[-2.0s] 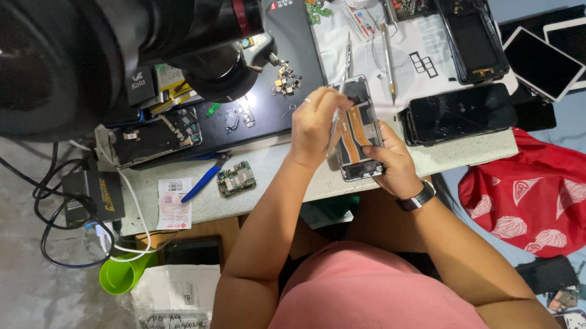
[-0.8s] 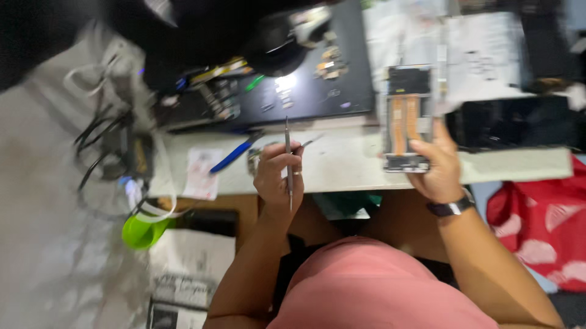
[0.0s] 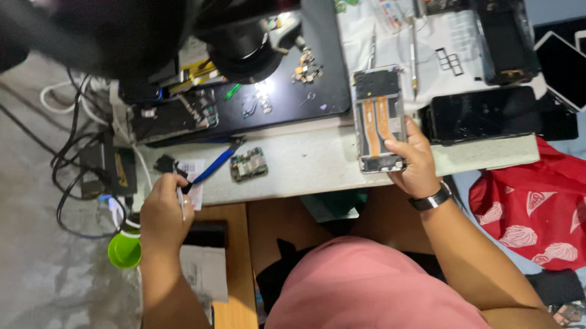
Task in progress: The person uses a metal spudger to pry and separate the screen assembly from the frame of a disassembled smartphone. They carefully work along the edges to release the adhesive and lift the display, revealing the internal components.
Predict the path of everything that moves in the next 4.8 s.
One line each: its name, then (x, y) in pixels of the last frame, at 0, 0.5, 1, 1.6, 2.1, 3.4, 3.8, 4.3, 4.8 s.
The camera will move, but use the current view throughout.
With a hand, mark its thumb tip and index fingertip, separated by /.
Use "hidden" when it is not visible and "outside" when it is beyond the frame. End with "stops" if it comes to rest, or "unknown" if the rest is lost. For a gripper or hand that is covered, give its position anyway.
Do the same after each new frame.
opened smartphone with orange flex cables: (379, 120) (376, 124) (374, 127) (374, 134) (375, 133) (392, 123) stops
metal spudger: (179, 194) (257, 148) (354, 92) (356, 93) (357, 93) (362, 128) (365, 128) (365, 131) (329, 151)
left hand: (187, 196)/(182, 182) (239, 168)/(242, 156) (370, 106)/(366, 88) (366, 109)/(361, 94) (367, 109)/(363, 96) (383, 123)/(382, 113) (386, 124)/(387, 112) (373, 124)/(385, 104) (332, 154)/(321, 150)
right hand: (389, 143)/(386, 113) (386, 146)/(381, 116) (380, 149)/(374, 120) (386, 152)/(376, 123) (386, 152)/(376, 123) (382, 154)/(400, 118) (389, 150)/(400, 117) (393, 145)/(400, 117) (394, 144)/(401, 117)

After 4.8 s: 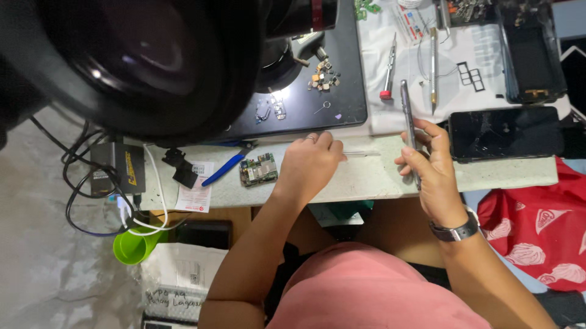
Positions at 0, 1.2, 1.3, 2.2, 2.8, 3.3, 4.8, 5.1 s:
opened smartphone with orange flex cables: (410, 131) (396, 130) (396, 129) (395, 129) (398, 125) (398, 126) (384, 137) (382, 137)
SIM ejector pin: (322, 107) (375, 109) (384, 104) (384, 104) (391, 104) (385, 109) (350, 120) (348, 120)
left hand: (343, 157)/(332, 152) (365, 115)/(363, 112) (373, 110)/(371, 108) (377, 114)/(375, 111) (383, 112)/(380, 109) (381, 115)/(376, 115) (353, 122)/(346, 103) (348, 126)/(339, 101)
right hand: (407, 150)/(416, 122) (388, 155)/(402, 124) (387, 156)/(402, 123) (387, 160)/(402, 126) (387, 160)/(400, 127) (386, 159)/(401, 127) (359, 166)/(387, 137) (358, 166)/(384, 137)

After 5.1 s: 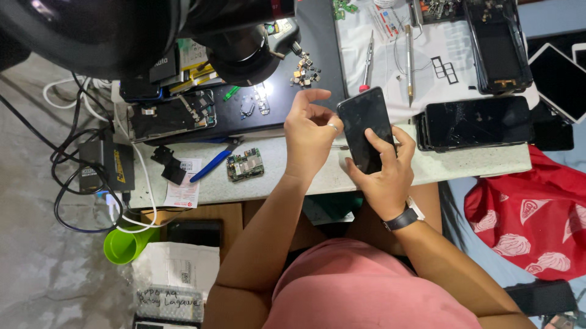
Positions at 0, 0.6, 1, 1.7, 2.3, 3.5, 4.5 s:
SIM ejector pin: (333, 113) hidden hidden hidden hidden hidden (402, 85)
black SIM card tray: hidden (339, 112) (343, 104) (454, 74) (458, 73) (442, 79) (442, 79)
left hand: (335, 120)/(325, 96) (329, 114)/(335, 104) (337, 102)/(339, 91) (439, 65)/(452, 63) (438, 80)/(451, 79) (452, 55)/(458, 52) (357, 116)/(357, 107)
right hand: (347, 160)/(370, 130) (352, 157)/(375, 126) (354, 156)/(376, 125) (352, 157)/(374, 133) (355, 157)/(377, 129) (353, 160)/(377, 131) (369, 164)/(377, 131)

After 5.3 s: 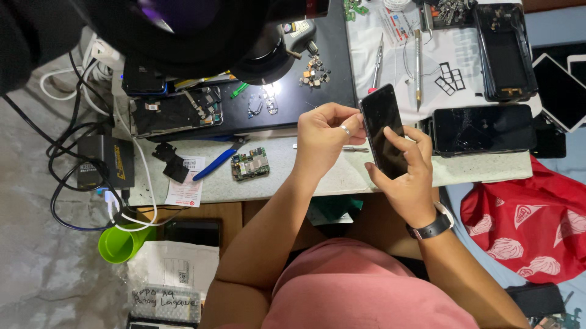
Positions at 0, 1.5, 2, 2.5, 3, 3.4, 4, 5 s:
opened smartphone with orange flex cables: (385, 132) (422, 116) (428, 115) (426, 116) (425, 116) (423, 118) (419, 116) (412, 120)
left hand: (359, 114)/(361, 115) (409, 134)/(411, 121) (415, 131)/(419, 117) (413, 132)/(416, 118) (413, 131)/(420, 114) (409, 133)/(419, 113) (402, 141)/(412, 112) (388, 158)/(402, 118)
right hand: (368, 166)/(386, 130) (418, 131)/(439, 99) (420, 132)/(449, 99) (414, 134)/(445, 100) (413, 132)/(445, 99) (409, 137)/(446, 97) (398, 142)/(442, 94) (388, 155)/(441, 99)

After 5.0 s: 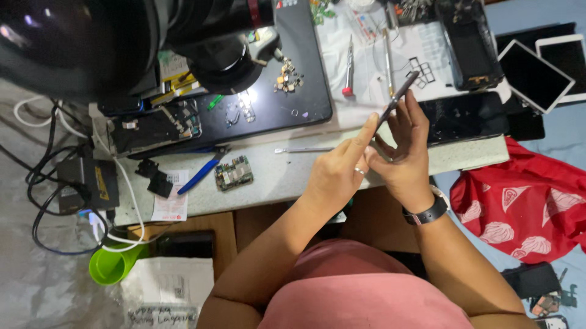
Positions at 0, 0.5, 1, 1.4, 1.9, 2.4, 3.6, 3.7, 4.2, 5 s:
opened smartphone with orange flex cables: (385, 116) (373, 125) (373, 125) (364, 126) (365, 130) (357, 113) (361, 110) (363, 107) (360, 104) (358, 104)
left hand: (365, 155)/(373, 115) (356, 173)/(360, 129) (354, 175)/(359, 133) (349, 182)/(350, 137) (349, 183)/(352, 140) (352, 159)/(351, 119) (350, 158)/(353, 130) (351, 157)/(355, 128) (345, 158)/(350, 128) (343, 159)/(346, 130)
right hand: (367, 152)/(410, 93) (357, 169)/(389, 107) (356, 170)/(387, 109) (351, 174)/(371, 117) (353, 177)/(372, 119) (354, 152)/(361, 102) (355, 155)/(358, 117) (356, 153)/(358, 114) (352, 157)/(357, 114) (348, 156)/(354, 115)

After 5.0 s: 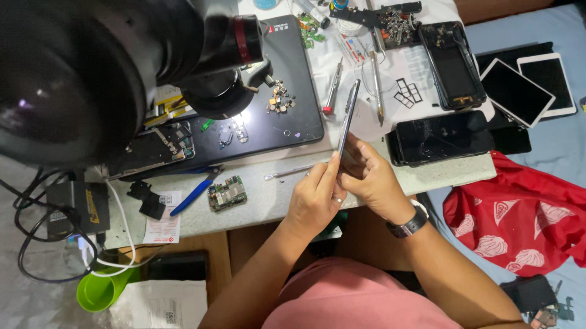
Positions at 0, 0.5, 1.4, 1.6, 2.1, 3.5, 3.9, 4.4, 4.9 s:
opened smartphone with orange flex cables: (347, 124) (344, 125) (352, 131) (350, 130) (348, 151) (351, 119) (348, 112) (365, 130) (366, 134)
left hand: (334, 178)/(336, 151) (334, 179)/(334, 146) (341, 181)/(344, 165) (338, 177)/(339, 163) (349, 171)/(346, 155) (349, 135)/(346, 114) (351, 129)/(339, 105) (367, 151)/(358, 120) (367, 153)/(361, 134)
right hand: (340, 175)/(344, 133) (340, 177)/(351, 125) (357, 179)/(360, 128) (353, 176)/(357, 126) (361, 164)/(361, 131) (359, 127)/(349, 108) (355, 124)/(346, 100) (369, 144)/(357, 119) (373, 148)/(357, 127)

